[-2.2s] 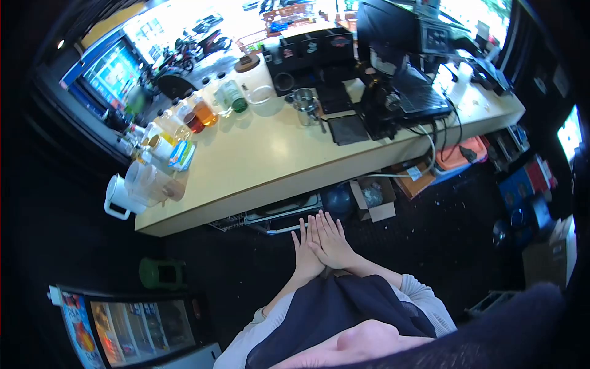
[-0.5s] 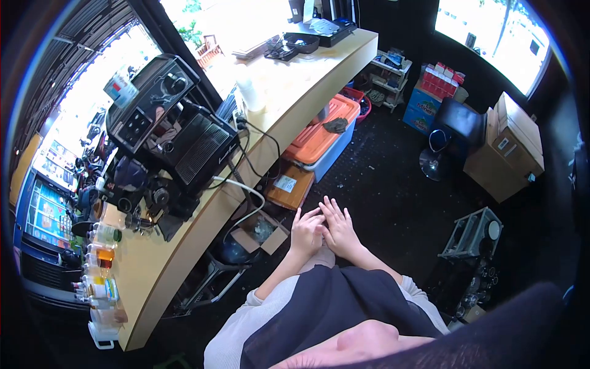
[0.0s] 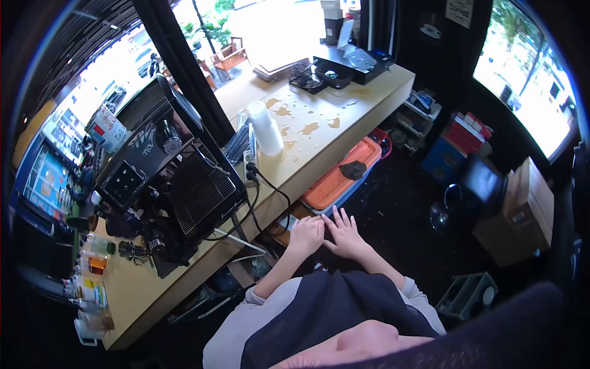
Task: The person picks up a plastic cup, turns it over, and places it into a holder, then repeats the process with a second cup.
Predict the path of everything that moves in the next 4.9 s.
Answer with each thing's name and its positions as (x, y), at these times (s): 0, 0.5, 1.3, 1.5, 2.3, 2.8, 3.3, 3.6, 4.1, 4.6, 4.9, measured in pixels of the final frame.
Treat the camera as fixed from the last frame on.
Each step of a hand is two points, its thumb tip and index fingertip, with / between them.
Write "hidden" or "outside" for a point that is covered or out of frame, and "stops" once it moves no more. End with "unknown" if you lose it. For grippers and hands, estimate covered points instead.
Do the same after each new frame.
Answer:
left hand: (322, 221)/(322, 217) (292, 182)/(290, 178) (278, 138)/(249, 133) stops
right hand: (322, 241)/(324, 212) (296, 199)/(290, 172) (254, 120)/(253, 92) (253, 122)/(251, 100) (252, 115)/(249, 98) (251, 114)/(249, 98) (250, 114)/(248, 97) (251, 114)/(247, 98) (251, 114)/(246, 97) (252, 116)/(247, 99) (252, 119)/(250, 103)

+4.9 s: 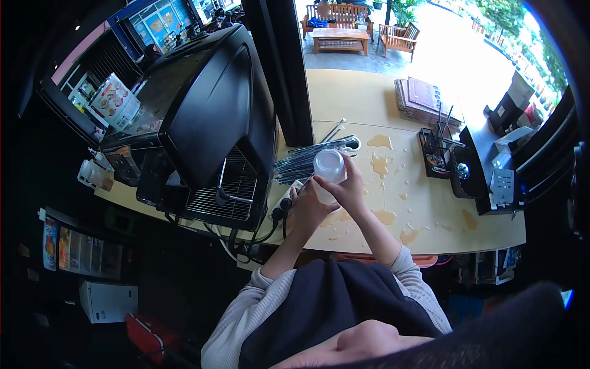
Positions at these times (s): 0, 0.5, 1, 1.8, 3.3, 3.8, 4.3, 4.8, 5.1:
clear plastic cup: (329, 166) (329, 166) (328, 165) (368, 181) (237, 344) (189, 344) (137, 307) (120, 272) (111, 254)
left hand: (338, 204)/(313, 176) (339, 204)/(312, 174) (338, 204)/(313, 175) (329, 197)/(308, 176) (239, 342)/(226, 327) (192, 350)/(186, 342) (150, 309)/(143, 301) (132, 281)/(129, 274) (116, 260)/(116, 253)
right hand: (314, 176)/(334, 148) (316, 175)/(333, 149) (315, 175)/(332, 149) (349, 191)/(378, 154) (234, 357)/(233, 329) (192, 355)/(182, 333) (141, 317)/(128, 294) (122, 281)/(116, 260) (111, 262)/(109, 242)

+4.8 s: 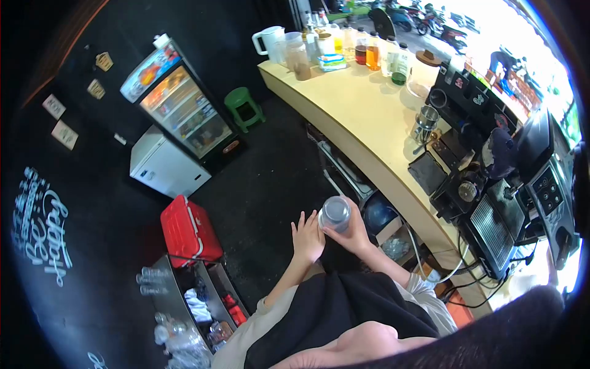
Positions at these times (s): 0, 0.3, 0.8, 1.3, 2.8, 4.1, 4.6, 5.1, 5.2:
clear plastic cup: (335, 214) (320, 172) (334, 150) (367, 106) (456, 51) (456, 63) stops
left hand: (320, 226)/(317, 211) (302, 176)/(305, 166) (318, 157)/(325, 148) (352, 114)/(358, 107) (411, 89)/(416, 89) unknown
right hand: (325, 227)/(343, 195) (306, 179)/(330, 154) (317, 152)/(344, 141) (357, 108)/(382, 96) (451, 52)/(463, 42) (453, 62)/(463, 59) (415, 64)/(428, 49) (387, 109)/(397, 93) (380, 112)/(391, 96)

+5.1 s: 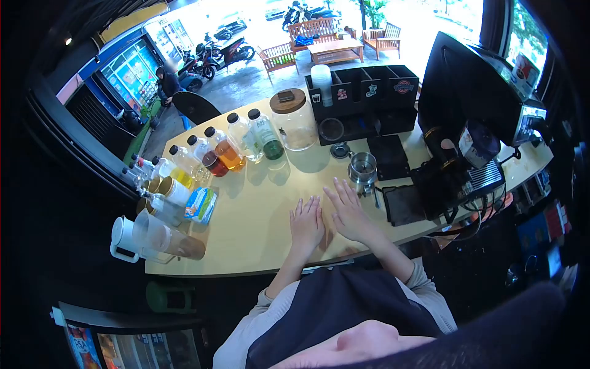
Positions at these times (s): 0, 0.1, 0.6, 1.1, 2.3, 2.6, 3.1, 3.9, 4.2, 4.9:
left hand: (320, 207)/(317, 195) (317, 215)/(314, 202) (318, 274)/(320, 258) (384, 303)/(390, 289) (510, 279)/(514, 267) (530, 229)/(530, 217) (523, 196)/(520, 186) (514, 160)/(505, 151) stops
right hand: (335, 213)/(325, 186) (334, 225)/(326, 197) (331, 287)/(335, 260) (388, 318)/(405, 295) (514, 285)/(520, 271) (532, 236)/(536, 221) (526, 202)/(527, 187) (521, 140)/(522, 122) stops

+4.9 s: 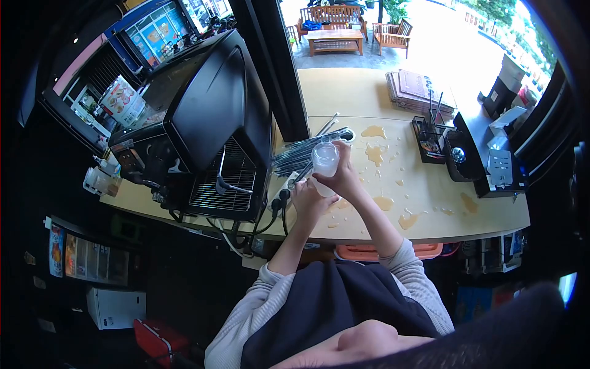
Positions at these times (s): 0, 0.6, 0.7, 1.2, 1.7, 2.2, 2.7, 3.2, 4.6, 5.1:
clear plastic cup: (325, 160) (352, 140) (359, 147) (345, 204) (295, 245) (227, 302) (177, 320) (143, 285) (117, 216) (123, 198)
left hand: (336, 195)/(315, 178) (338, 194)/(313, 177) (337, 196)/(309, 177) (312, 212)/(311, 195) (268, 250)/(266, 234) (209, 304)/(203, 290) (169, 330)/(160, 320) (140, 305)/(134, 297) (113, 215)/(115, 208) (122, 196)/(125, 189)
right hand: (313, 170)/(335, 139) (335, 154)/(367, 119) (343, 160)/(379, 128) (334, 213)/(357, 183) (284, 257)/(300, 222) (221, 314)/(219, 288) (176, 330)/(166, 311) (142, 294)/(134, 276) (114, 221)/(115, 207) (120, 204)/(123, 187)

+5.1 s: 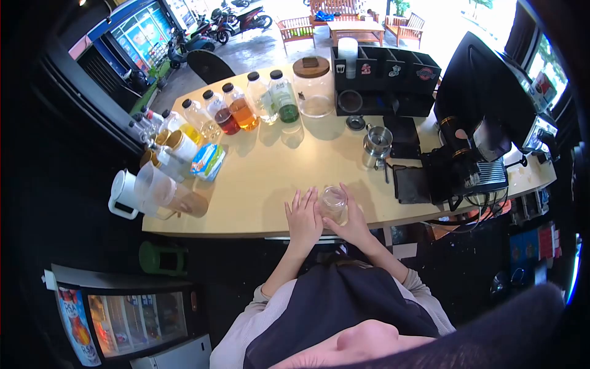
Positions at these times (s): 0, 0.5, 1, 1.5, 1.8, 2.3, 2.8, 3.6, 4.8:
clear plastic cup: (333, 205) (349, 113) (352, 37) (347, 40) (347, 45) stops
left hand: (316, 203)/(315, 188) (323, 133)/(321, 120) (329, 112)/(328, 103) (325, 123)/(324, 116) (329, 125)/(328, 119) (323, 132)/(322, 125) (299, 140)/(298, 129) (334, 247)/(339, 234) (468, 312)/(474, 302)
right hand: (325, 218)/(343, 181) (342, 122)/(365, 88) (347, 41)/(366, 22) (343, 46)/(354, 23) (344, 54)/(351, 31) (349, 51)/(368, 28) (339, 140)/(340, 107) (344, 264)/(358, 238) (467, 326)/(484, 312)

